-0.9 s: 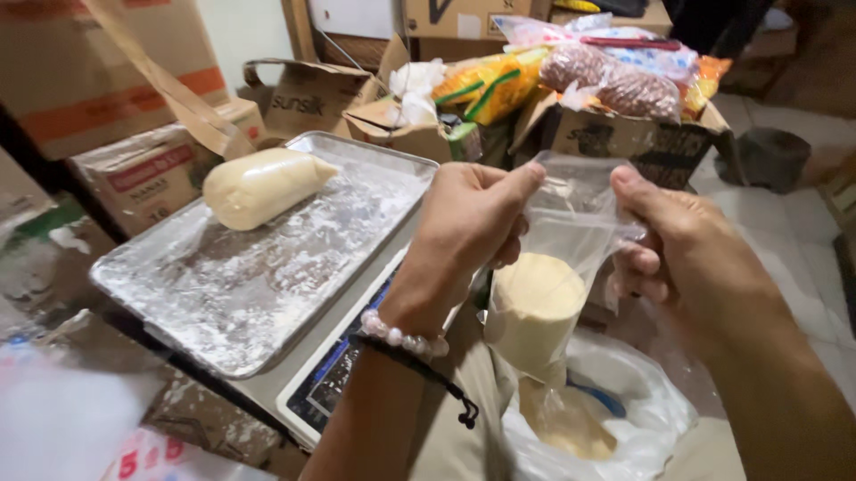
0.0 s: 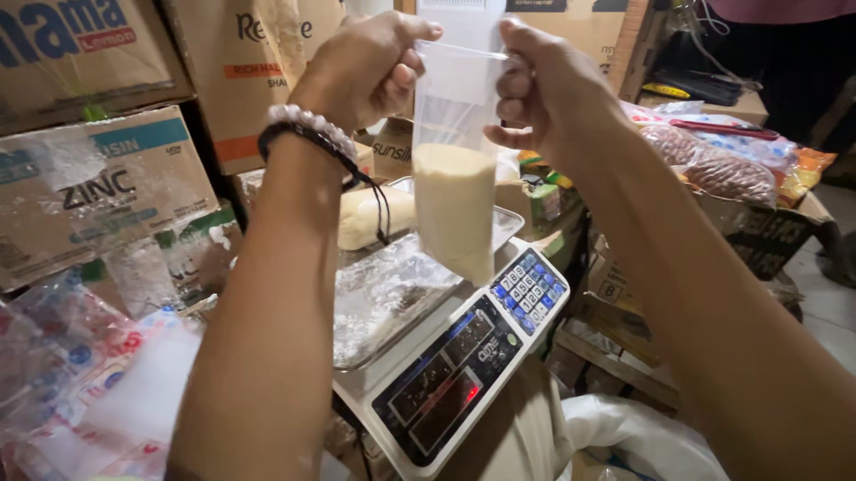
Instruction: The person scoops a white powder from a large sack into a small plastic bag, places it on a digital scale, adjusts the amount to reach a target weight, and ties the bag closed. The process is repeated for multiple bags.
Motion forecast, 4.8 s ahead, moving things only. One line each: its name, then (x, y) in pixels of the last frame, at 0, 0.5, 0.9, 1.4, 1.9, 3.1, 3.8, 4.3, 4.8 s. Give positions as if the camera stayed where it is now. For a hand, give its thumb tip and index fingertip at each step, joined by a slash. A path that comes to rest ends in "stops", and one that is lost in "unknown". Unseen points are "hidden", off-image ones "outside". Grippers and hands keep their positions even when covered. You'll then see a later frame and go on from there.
open clear plastic bag of pale powder: (455, 180) (405, 172) (401, 183) stops
left hand: (429, 25)/(431, 40) (364, 46)/(362, 57) (359, 76)/(367, 88) (355, 84)/(368, 95) (334, 61)/(371, 107) (414, 227)/(356, 217) (399, 244)/(362, 223) (405, 246)/(368, 226) (409, 245)/(375, 227)
right hand: (507, 25)/(522, 68) (434, 52)/(444, 88) (424, 55)/(427, 90) (383, 225)/(413, 170) (400, 243)/(392, 199) (409, 252)/(403, 181) (429, 236)/(429, 194) (472, 231)/(474, 192) (478, 221)/(472, 190)

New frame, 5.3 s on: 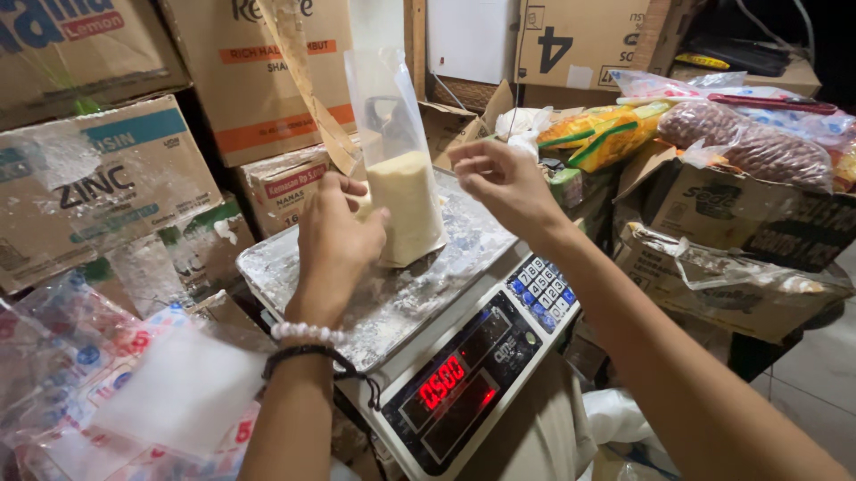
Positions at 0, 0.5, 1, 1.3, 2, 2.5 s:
open clear plastic bag of pale powder: (400, 174) (400, 174) (396, 171) (400, 174) (427, 204) (434, 221)
left hand: (382, 212)/(354, 193) (344, 135)/(341, 19) (336, 76)/(337, 79) (346, 73)/(343, 84) (428, 135)/(449, 102) (454, 221)/(424, 200)
right hand: (464, 181)/(453, 157) (451, 91)/(411, 33) (421, 77)/(415, 56) (423, 108)/(429, 83) (403, 207)/(401, 156) (382, 170)/(420, 175)

